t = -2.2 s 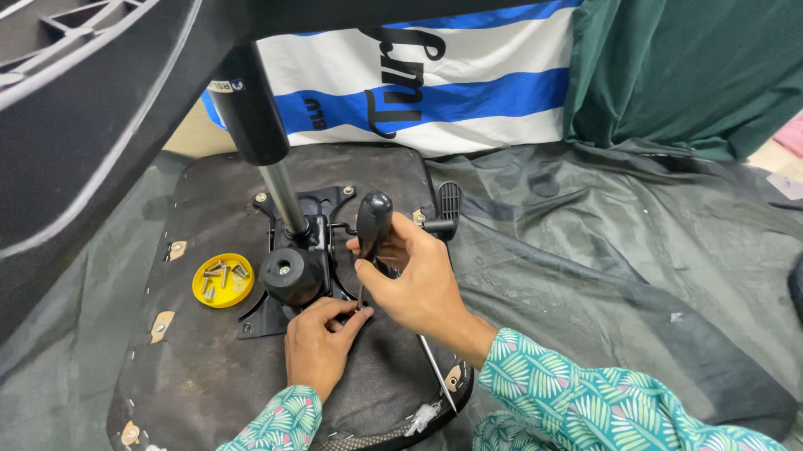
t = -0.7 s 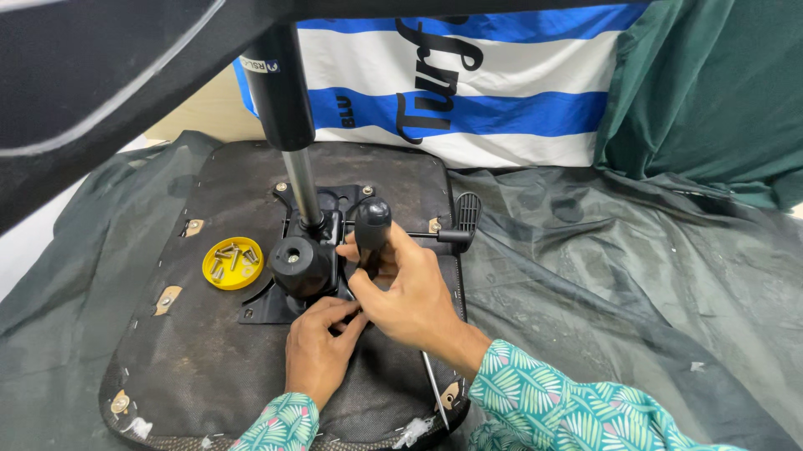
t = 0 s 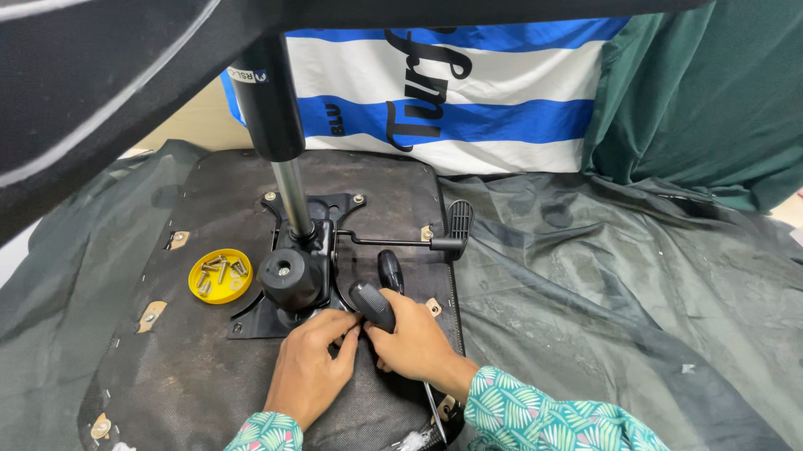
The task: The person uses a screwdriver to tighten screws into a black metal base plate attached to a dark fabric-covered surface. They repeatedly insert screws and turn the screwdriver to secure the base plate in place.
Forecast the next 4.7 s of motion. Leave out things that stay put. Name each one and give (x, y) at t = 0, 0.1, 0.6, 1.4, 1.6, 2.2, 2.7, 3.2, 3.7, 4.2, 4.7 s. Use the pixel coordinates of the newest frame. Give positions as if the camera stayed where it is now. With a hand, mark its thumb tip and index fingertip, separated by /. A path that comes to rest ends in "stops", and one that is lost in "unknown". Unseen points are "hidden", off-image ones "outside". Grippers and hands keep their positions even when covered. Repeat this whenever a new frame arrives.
black-handled screwdriver: (380, 316) (379, 318) (380, 314) (385, 299) (384, 262) (356, 253) (355, 259) (362, 262) (360, 270) (371, 252) (385, 308)
left hand: (355, 331)/(355, 316) (356, 329)/(353, 318) (358, 308)/(348, 324) (359, 324)/(356, 304) (362, 321)/(355, 304) (357, 323)/(347, 311) stops
right hand: (367, 326)/(364, 312) (372, 331)/(365, 312) (369, 328)/(365, 311) (366, 308)/(371, 301) (367, 276)/(363, 259) (326, 267)/(352, 254) (330, 278)/(352, 257) (350, 287)/(346, 256) (329, 288)/(347, 261) (349, 275)/(356, 253) (375, 327)/(373, 304)

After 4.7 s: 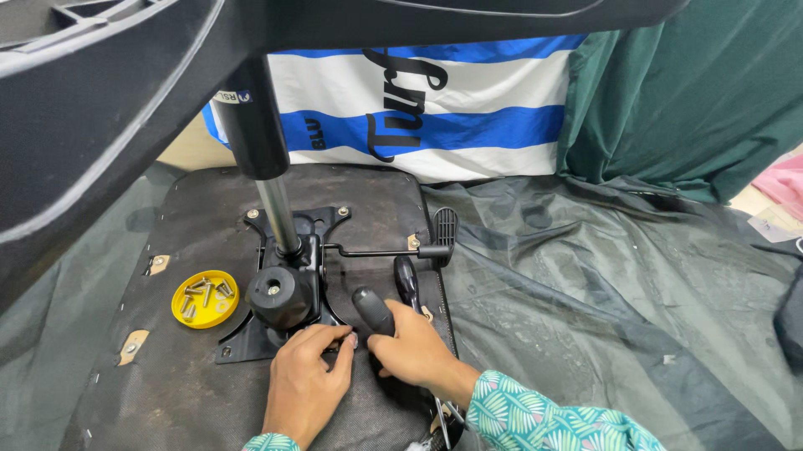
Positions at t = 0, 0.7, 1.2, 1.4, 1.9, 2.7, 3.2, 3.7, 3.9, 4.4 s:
black-handled screwdriver: (380, 321) (378, 327) (378, 326) (378, 324) (376, 327) (377, 328) (379, 326) (405, 294) (385, 314) (375, 319)
silver screw: (353, 338) hidden hidden hidden hidden (351, 336) (340, 336) (331, 336) (325, 340) (331, 346)
left hand: (349, 343)/(346, 329) (356, 329)/(340, 339) (353, 327)/(335, 335) (356, 342)/(357, 328) (355, 320)/(339, 336) (356, 340)/(351, 332) (353, 326)/(339, 337) (325, 326)/(325, 327) (318, 328)/(324, 329) (321, 333)/(328, 333)
right hand: (372, 341)/(368, 317) (358, 341)/(354, 335) (354, 334)/(354, 340) (358, 337)/(355, 337) (362, 343)/(355, 336) (360, 342)/(356, 337) (358, 339)/(355, 336) (381, 309)/(379, 305) (356, 337)/(370, 332) (349, 338)/(363, 335)

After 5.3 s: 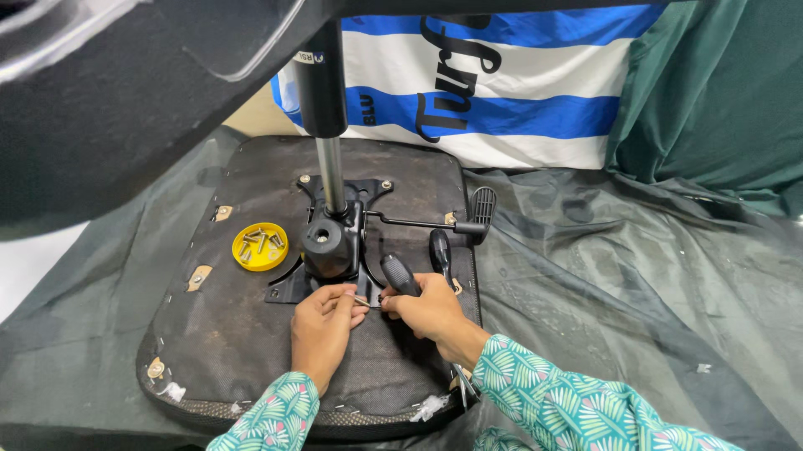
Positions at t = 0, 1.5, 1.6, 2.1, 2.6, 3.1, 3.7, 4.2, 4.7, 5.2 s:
black-handled screwdriver: (406, 284) (364, 308) (354, 316) (303, 307) (279, 312) (276, 291) (311, 343) (289, 345) (266, 347) (266, 347)
silver screw: (359, 299) (291, 311) (280, 316) (232, 320) (239, 339) (248, 345) (233, 340) (231, 300) (253, 280) hidden
small metal washer: hidden hidden hidden (250, 300) (237, 304) (242, 331) (227, 325) hidden hidden hidden
left hand: (349, 293)/(356, 288) (272, 304)/(288, 293) (266, 303)/(282, 291) (194, 277)/(233, 273) (238, 301)/(248, 302) (231, 310)/(262, 306) (215, 303)/(247, 299) (214, 285)/(238, 253) (222, 266)/(231, 250) (234, 253)/(241, 253)
right hand: (385, 301)/(385, 300) (326, 314)/(323, 306) (315, 329)/(314, 319) (277, 306)/(266, 295) (248, 310)/(228, 293) (249, 314)/(260, 310) (323, 358)/(310, 326) (257, 296)/(248, 293) (254, 289)/(256, 291) (260, 263)/(252, 274)

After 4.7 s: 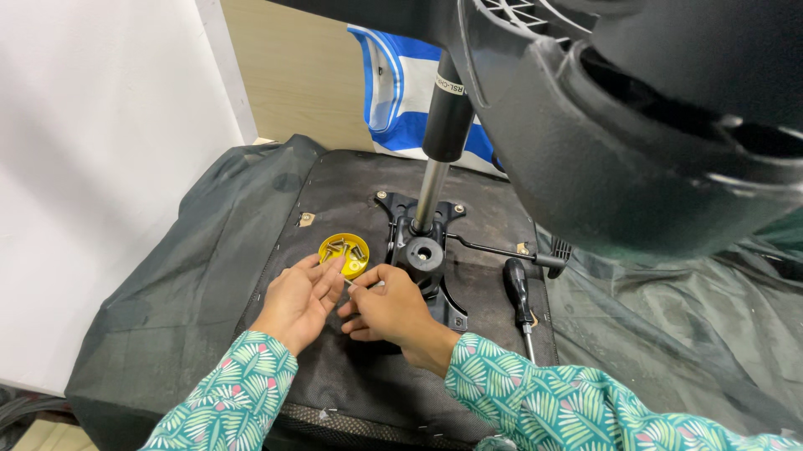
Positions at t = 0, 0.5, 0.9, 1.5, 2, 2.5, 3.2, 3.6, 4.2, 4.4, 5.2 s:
black-handled screwdriver: (376, 347) (376, 347) (376, 347) (404, 345) (426, 344) (435, 327) (409, 353) (382, 331) (382, 315) (382, 315) (323, 236)
left hand: (318, 264)/(322, 250) (326, 253)/(329, 254) (322, 240)/(330, 244) (312, 260)/(329, 264) (376, 300)/(374, 311) (357, 282)/(378, 299) (338, 309)/(338, 296) (322, 295)/(324, 288) (326, 303)/(330, 290) (335, 310)/(334, 290) (280, 297)/(271, 275)
right hand: (356, 289)/(355, 292) (353, 266)/(343, 275) (351, 258)/(342, 268) (353, 307)/(355, 314) (424, 370)/(428, 337) (438, 341)/(437, 322) (411, 372)/(415, 353) (370, 345)/(380, 335) (370, 324)/(380, 320) (369, 322)/(378, 323) (304, 247)/(314, 232)

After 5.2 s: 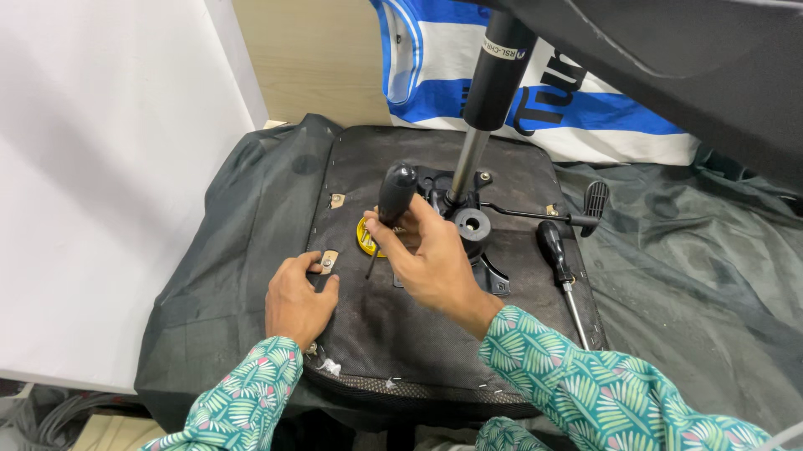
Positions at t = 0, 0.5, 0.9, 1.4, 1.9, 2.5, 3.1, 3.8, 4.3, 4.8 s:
black-handled screwdriver: (389, 213) (347, 210) (333, 207) (313, 202) (322, 201) (345, 253) (353, 250) stops
left hand: (332, 280)/(318, 259) (327, 266)/(324, 257) (325, 264)/(322, 259) (324, 267)/(318, 261) (325, 264)/(319, 259) (318, 261)/(311, 258) stops
right hand: (372, 225)/(375, 210) (333, 217)/(339, 202) (323, 220)/(329, 208) (295, 217)/(325, 198) (299, 211)/(304, 208) (326, 255)/(338, 254) (331, 261)/(335, 257) (328, 252)/(338, 250) (328, 254)/(337, 253) (333, 259)/(337, 253)

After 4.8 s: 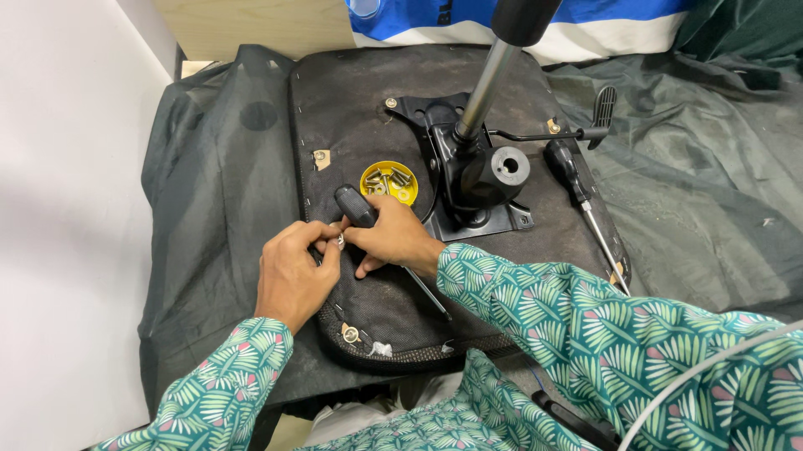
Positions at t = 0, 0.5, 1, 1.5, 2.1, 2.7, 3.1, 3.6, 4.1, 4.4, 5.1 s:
black-handled screwdriver: (366, 219) (365, 220) (368, 220) (364, 172) (358, 157) (320, 173) (331, 172) (345, 163) (326, 175) (350, 174) (396, 231)
left hand: (336, 238)/(334, 231) (337, 238)/(336, 231) (337, 239)/(330, 237) (335, 235)/(328, 230) (338, 240)/(330, 228) (341, 243)/(328, 233) (340, 243)/(332, 234) (341, 243)/(336, 235) (341, 242)/(335, 232) (340, 243)/(335, 231) (335, 325)/(345, 304)
right hand: (347, 234)/(347, 225) (345, 236)/(345, 227) (347, 236)/(348, 223) (335, 156)/(338, 145) (337, 148)/(349, 134) (307, 192)/(319, 147) (297, 188)/(317, 161) (319, 177)/(322, 156) (316, 204)/(323, 172) (333, 197)/(330, 178) (377, 256)/(372, 222)

